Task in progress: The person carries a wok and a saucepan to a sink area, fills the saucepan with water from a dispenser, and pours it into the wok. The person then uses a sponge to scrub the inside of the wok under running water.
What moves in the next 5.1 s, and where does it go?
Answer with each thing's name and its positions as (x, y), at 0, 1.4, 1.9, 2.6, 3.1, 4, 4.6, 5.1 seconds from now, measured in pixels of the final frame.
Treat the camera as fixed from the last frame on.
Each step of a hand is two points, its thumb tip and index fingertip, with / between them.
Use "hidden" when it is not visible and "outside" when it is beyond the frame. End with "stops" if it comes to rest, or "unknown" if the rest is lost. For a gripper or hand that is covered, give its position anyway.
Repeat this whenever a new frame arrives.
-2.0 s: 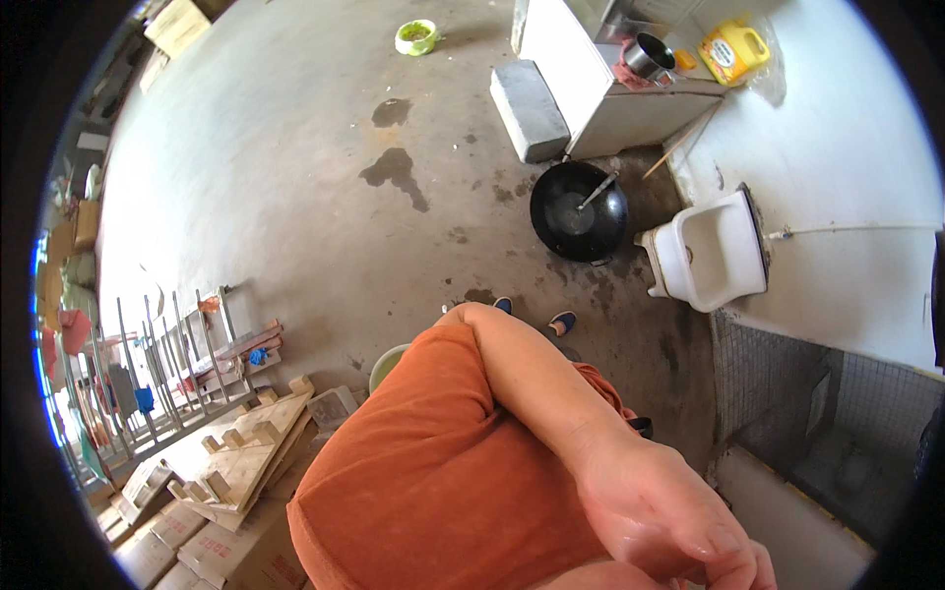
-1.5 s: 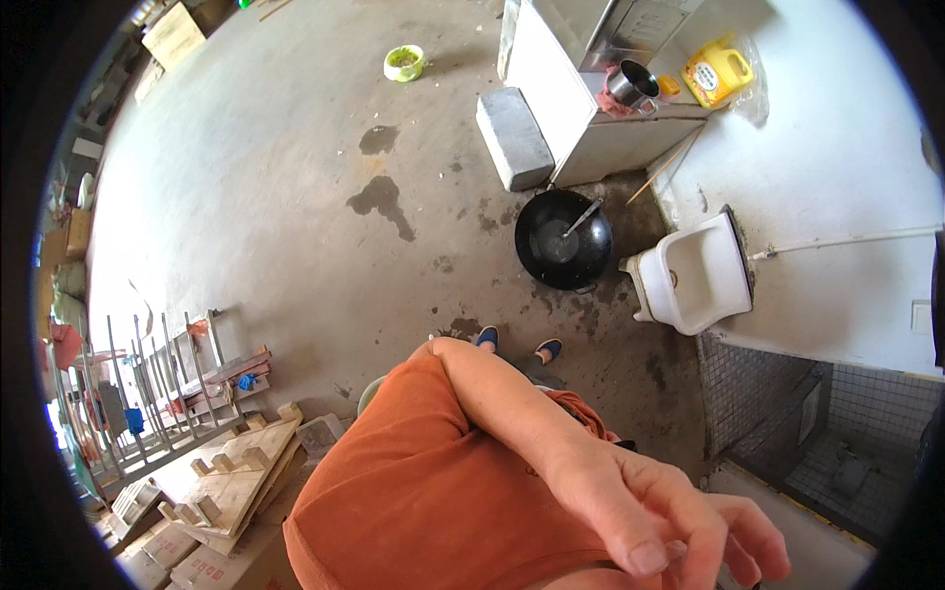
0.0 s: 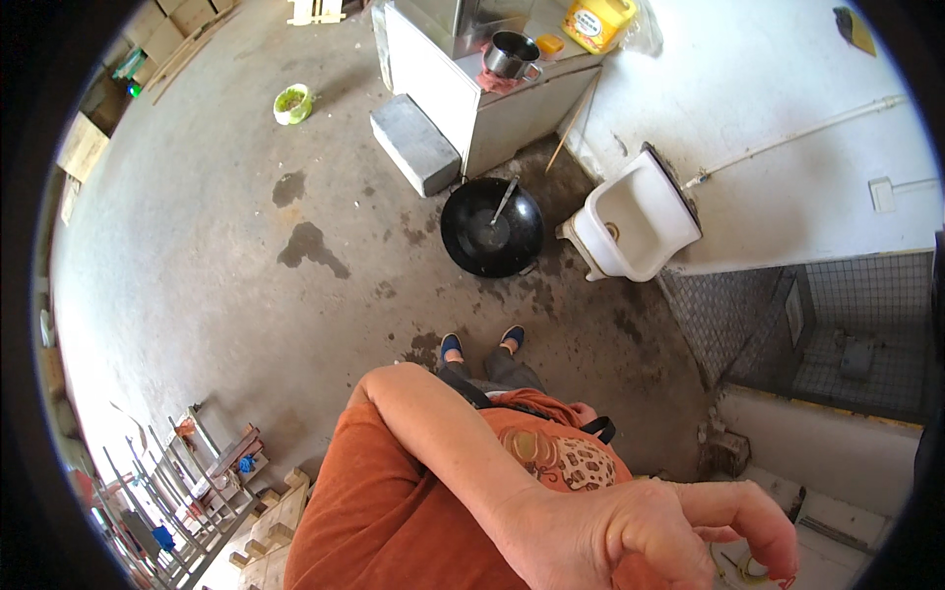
large black wok: (492, 227) (492, 227) (492, 227) (492, 227) (492, 227) (491, 229) (509, 232) (590, 223)
small green vegetable scrap: hidden (470, 249) (383, 233) hidden hidden hidden hidden hidden
left hand: outside (470, 263)/(483, 238) (382, 237)/(383, 230) (247, 65)/(230, 53) (315, 205)/(310, 214) (451, 186)/(440, 181) (439, 176)/(439, 183) (530, 147)/(533, 155)
right hand: (565, 410)/(568, 407) (564, 409)/(564, 407) (574, 383)/(572, 384) (531, 297)/(531, 300) (503, 292)/(507, 294) (526, 281)/(531, 287) (574, 280)/(571, 279) (665, 281)/(662, 280)

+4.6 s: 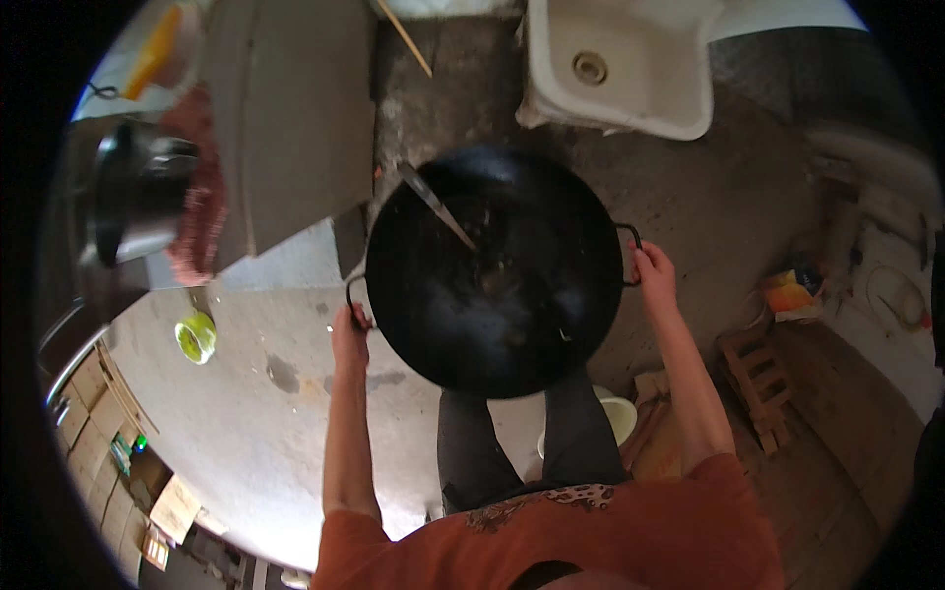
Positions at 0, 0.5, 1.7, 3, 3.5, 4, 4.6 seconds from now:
large black wok: (493, 271) (607, 190) (632, 51) stops
left hand: (345, 302)/(357, 305) (371, 205)/(393, 205) (473, 63)/(478, 65) unknown
right hand: (635, 249)/(628, 245) (774, 175)/(766, 170) (735, 47)/(745, 51) outside (752, 73)/(745, 71) (852, 73)/(822, 51) (737, 34)/(723, 27)

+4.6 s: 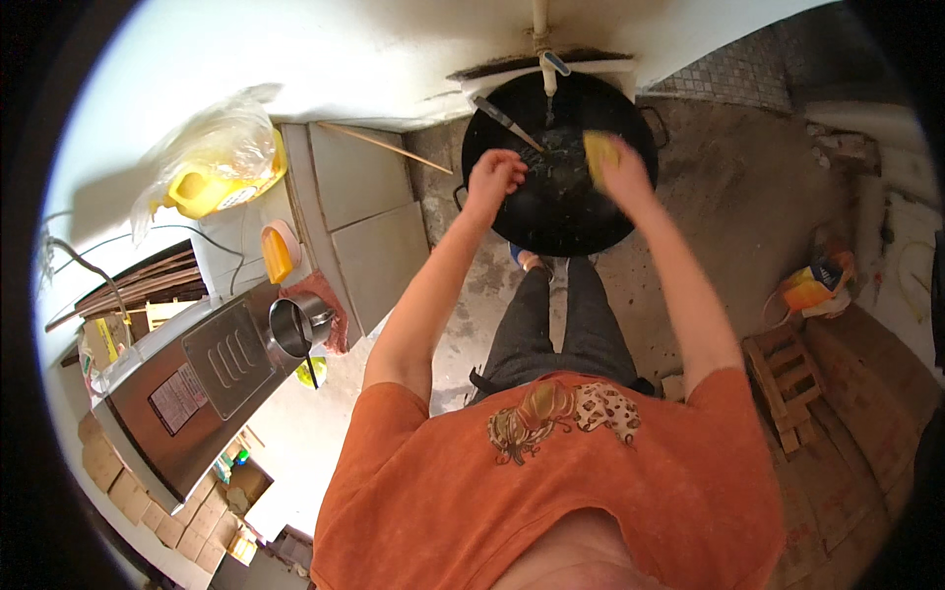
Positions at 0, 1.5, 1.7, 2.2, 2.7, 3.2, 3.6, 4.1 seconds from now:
metal spatula with dark handle: (512, 127) (532, 209) (533, 210) (520, 215) (524, 215) (517, 204) stops
yellow sponge cloth: (598, 156) (533, 190) (543, 184) (533, 188) (532, 186) (551, 179) (578, 165) (573, 176)
left hand: (514, 164)/(520, 160) (534, 225)/(536, 216) (530, 231)/(534, 221) (513, 244)/(518, 233) (516, 252)/(520, 240) (502, 258)/(505, 225) (495, 265)/(505, 233) (489, 265)/(499, 235)
right hand: (595, 156)/(591, 145) (550, 191)/(543, 180) (557, 187)/(545, 177) (553, 189)/(539, 178) (551, 185)/(539, 174) (569, 180)/(554, 163) (584, 173)/(572, 154) (582, 179)/(569, 164)

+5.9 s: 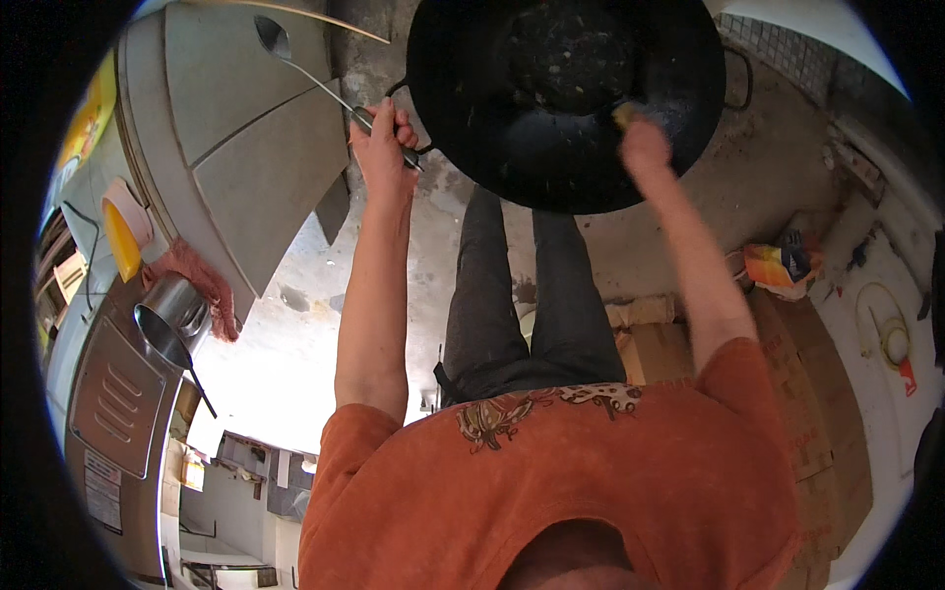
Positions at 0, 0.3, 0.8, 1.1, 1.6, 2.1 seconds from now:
yellow sponge cloth: (628, 114) (490, 57) (515, 134) (538, 9) (660, 16) (521, 117)
right hand: (634, 128)/(638, 114) (496, 59)/(507, 53) (517, 125)/(524, 121) (539, 16)/(549, 15) (664, 16)/(657, 9) (544, 109)/(521, 95)

